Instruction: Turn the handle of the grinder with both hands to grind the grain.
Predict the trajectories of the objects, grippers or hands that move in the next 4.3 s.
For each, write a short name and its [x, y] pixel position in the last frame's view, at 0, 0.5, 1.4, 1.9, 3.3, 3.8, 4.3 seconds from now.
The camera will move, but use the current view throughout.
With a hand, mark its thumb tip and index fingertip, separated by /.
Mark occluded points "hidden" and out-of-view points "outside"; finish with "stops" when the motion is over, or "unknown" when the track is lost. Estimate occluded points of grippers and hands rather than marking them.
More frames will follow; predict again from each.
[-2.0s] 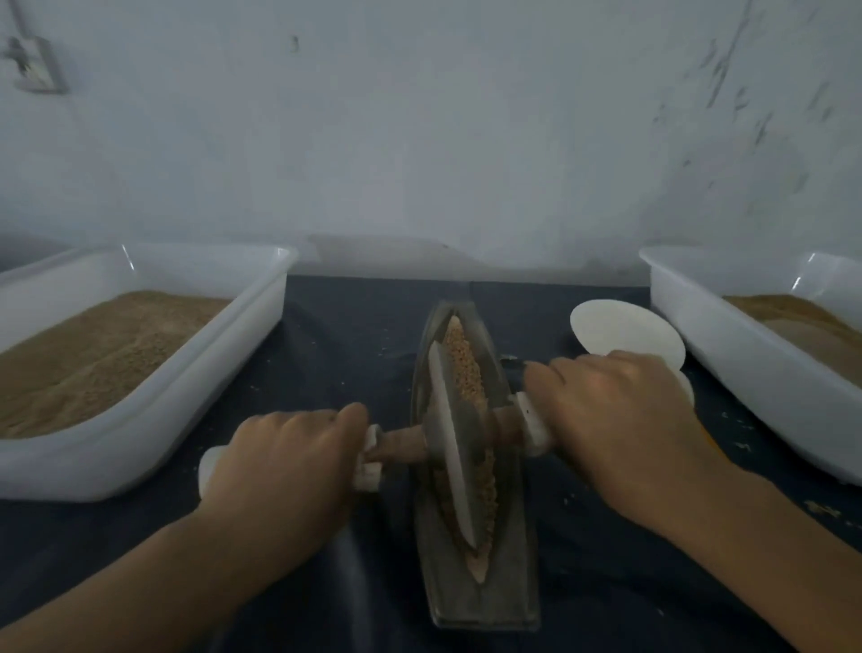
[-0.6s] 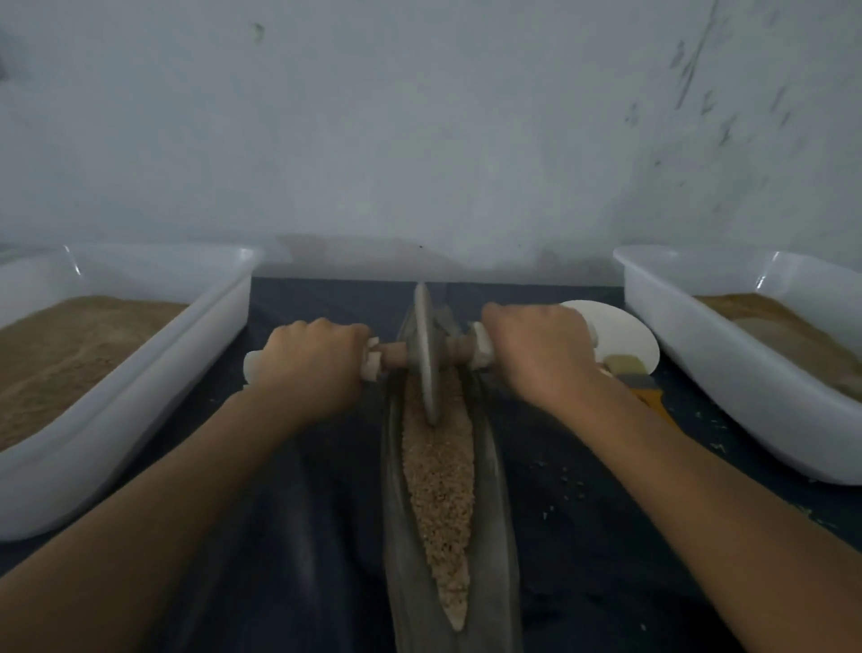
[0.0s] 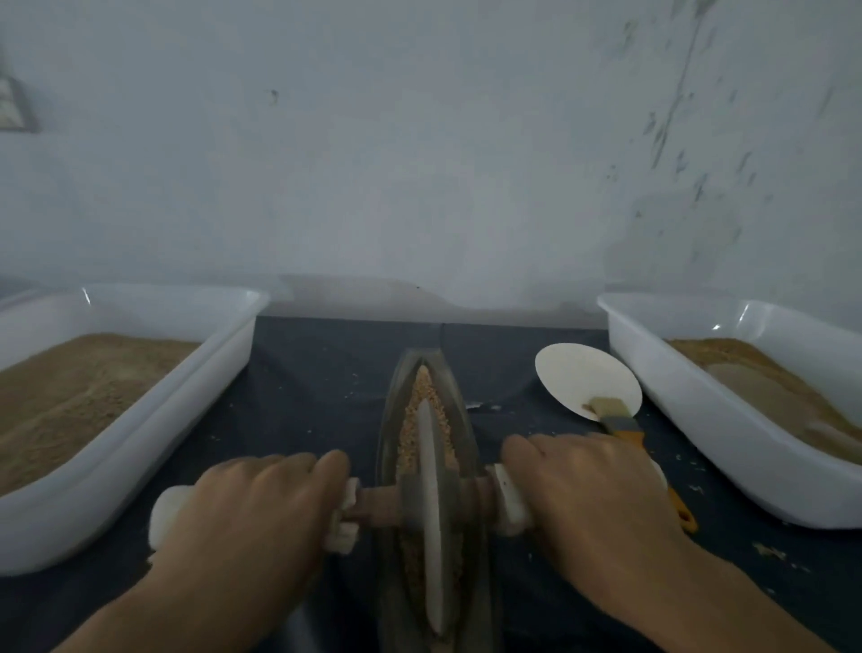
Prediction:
metal grinding wheel with wooden handles: [434, 504] [440, 391] [432, 394] [424, 498] [435, 395] [435, 495] [435, 396]
left hand: [353, 530]/[338, 503] [379, 383]/[375, 366] [381, 394]/[374, 381] [365, 520]/[356, 502] [378, 389]/[371, 375] [359, 506]/[354, 488] [379, 395]/[370, 382]
right hand: [552, 551]/[536, 504] [484, 399]/[497, 389] [486, 395]/[490, 379] [507, 485]/[497, 455] [483, 405]/[497, 391] [520, 508]/[516, 476] [480, 409]/[495, 387]

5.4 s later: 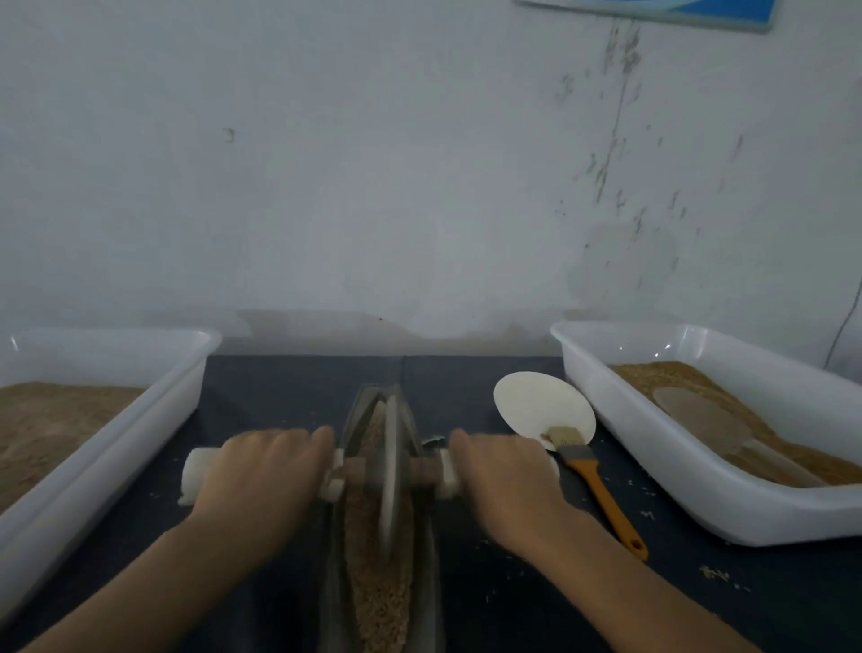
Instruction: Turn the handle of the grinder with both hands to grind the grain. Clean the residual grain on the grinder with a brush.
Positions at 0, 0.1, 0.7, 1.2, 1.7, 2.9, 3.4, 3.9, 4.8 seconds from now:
metal grinding wheel with wooden handles: [391, 471] [392, 516] [379, 436] [375, 558] [378, 433] [382, 420] [379, 490] [351, 491] [357, 508]
orange-handled brush: [590, 475] [590, 475] [590, 475] [590, 475] [590, 475] [590, 475] [595, 468] [600, 462] [429, 381]
left hand: [331, 485]/[327, 460] [333, 526]/[329, 493] [328, 440]/[322, 428] [330, 589]/[311, 556] [323, 442]/[316, 430] [325, 434]/[312, 418] [302, 512]/[290, 495] [283, 529]/[275, 526] [288, 551]/[278, 546]
right hand: [462, 475]/[458, 455] [469, 515]/[464, 491] [442, 435]/[444, 415] [477, 573]/[465, 532] [446, 427]/[443, 411] [445, 420]/[448, 404] [504, 553]/[504, 456] [616, 506]/[635, 516] [456, 377]/[446, 375]

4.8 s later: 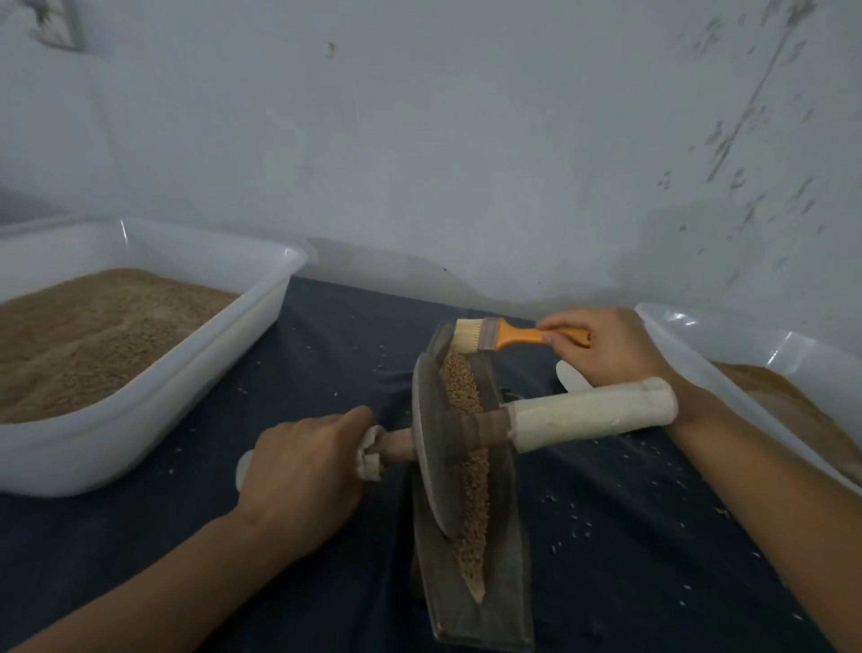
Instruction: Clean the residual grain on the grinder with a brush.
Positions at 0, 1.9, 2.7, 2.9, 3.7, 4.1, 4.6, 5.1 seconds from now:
metal grinding wheel with wooden handles: [436, 440] hidden [443, 412] [438, 407] [441, 410] [432, 399] [423, 390] [411, 382]
orange-handled brush: [513, 335] hidden [564, 496] [548, 469] [533, 496] [529, 475] [553, 427] [507, 419]

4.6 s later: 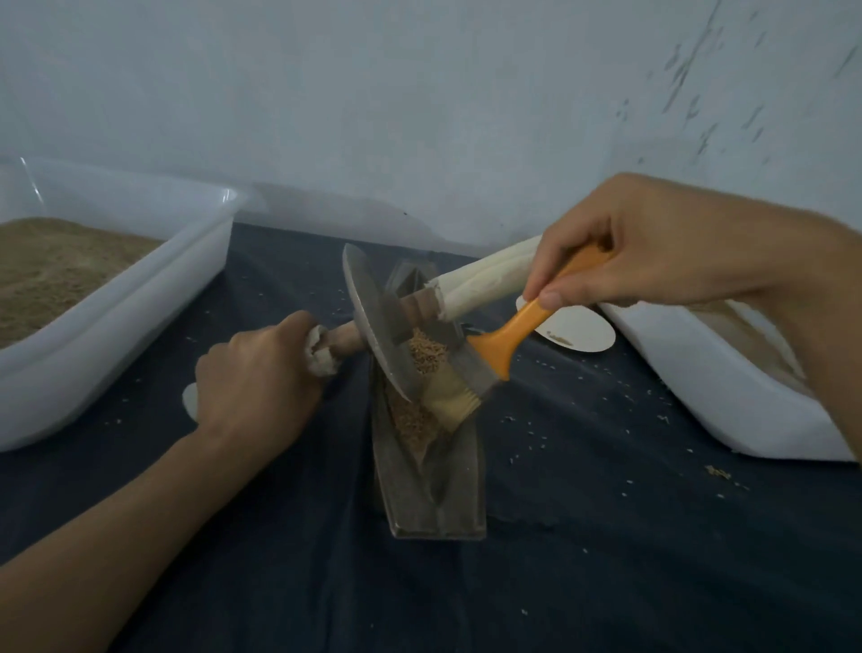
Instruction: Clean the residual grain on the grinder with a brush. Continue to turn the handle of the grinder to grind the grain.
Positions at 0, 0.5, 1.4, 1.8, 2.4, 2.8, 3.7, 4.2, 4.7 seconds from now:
metal grinding wheel with wooden handles: [380, 323] [368, 316] [372, 323] [365, 317] [349, 303] [353, 308] [360, 317] [419, 312] [424, 314]
orange-handled brush: [504, 342] [464, 341] [476, 341] [518, 299] [447, 317] [432, 329] [608, 337] [609, 330] [612, 318]
left hand: [317, 358]/[306, 358] [308, 353]/[296, 356] [312, 357]/[299, 359] [311, 357]/[298, 355] [300, 352]/[288, 355] [302, 350]/[291, 355] [309, 355]/[299, 357] [336, 316]/[338, 303] [354, 314]/[351, 297]
right hand: [537, 303]/[528, 306] [481, 306]/[468, 305] [481, 293]/[493, 309] [548, 261]/[546, 277] [458, 315]/[458, 317] [491, 354]/[467, 347] [608, 379]/[597, 334] [493, 357]/[484, 297] [480, 332]/[482, 311]

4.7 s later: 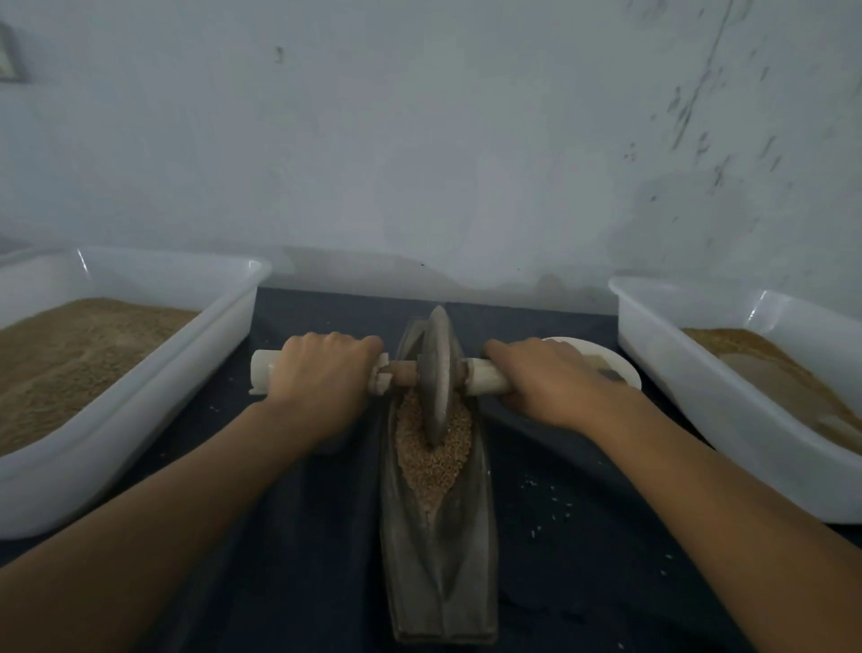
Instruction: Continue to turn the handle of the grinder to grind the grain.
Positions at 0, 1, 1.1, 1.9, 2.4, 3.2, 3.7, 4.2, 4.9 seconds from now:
metal grinding wheel with wooden handles: [436, 374] [445, 440] [442, 438] [451, 453] [432, 355] [437, 358] [444, 458] [431, 357] [439, 361]
left hand: [367, 377]/[363, 363] [352, 439]/[352, 421] [350, 438]/[345, 423] [353, 449]/[357, 425] [383, 365]/[368, 347] [382, 369]/[368, 349] [345, 482]/[353, 437] [379, 369]/[364, 350] [384, 365]/[369, 346]
right hand: [495, 390]/[495, 369] [527, 472]/[528, 446] [530, 472]/[533, 448] [531, 500]/[535, 462] [498, 369]/[498, 350] [499, 372]/[500, 353] [556, 511]/[548, 465] [495, 363]/[497, 345] [498, 376]/[504, 359]

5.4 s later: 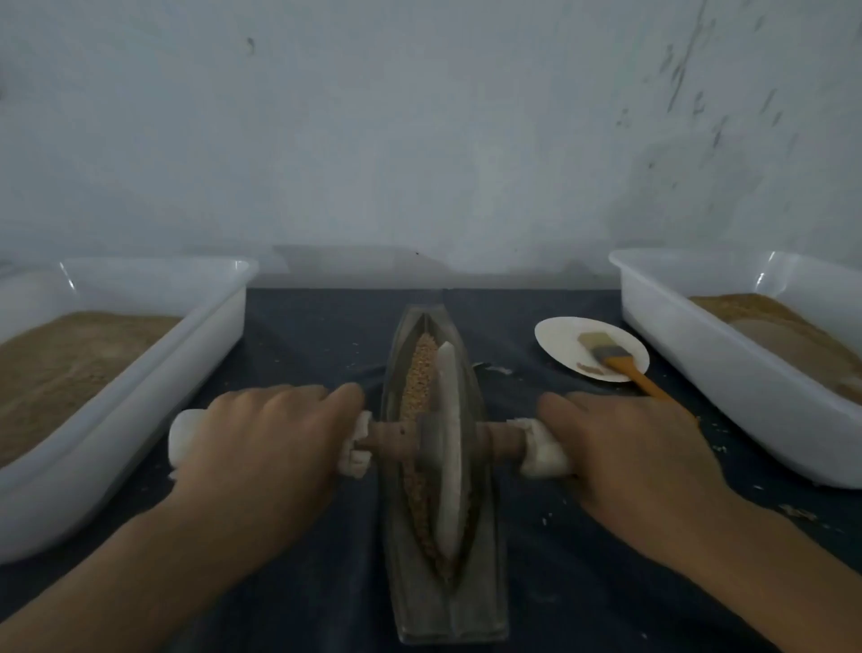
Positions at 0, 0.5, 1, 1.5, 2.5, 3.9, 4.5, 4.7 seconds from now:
metal grinding wheel with wooden handles: [446, 442] [437, 342] [449, 439] [434, 361] [440, 410] [426, 367] [436, 453] [430, 381]
left hand: [318, 490]/[331, 448] [373, 346]/[361, 331] [336, 492]/[345, 440] [369, 367]/[357, 351] [352, 424]/[344, 401] [358, 376]/[345, 371] [344, 465]/[335, 441] [361, 391]/[350, 374]
right hand: [566, 488]/[562, 445] [492, 351]/[501, 333] [570, 492]/[560, 442] [508, 368]/[511, 350] [542, 452]/[538, 410] [515, 370]/[520, 350] [579, 511]/[567, 452] [513, 399]/[514, 372]

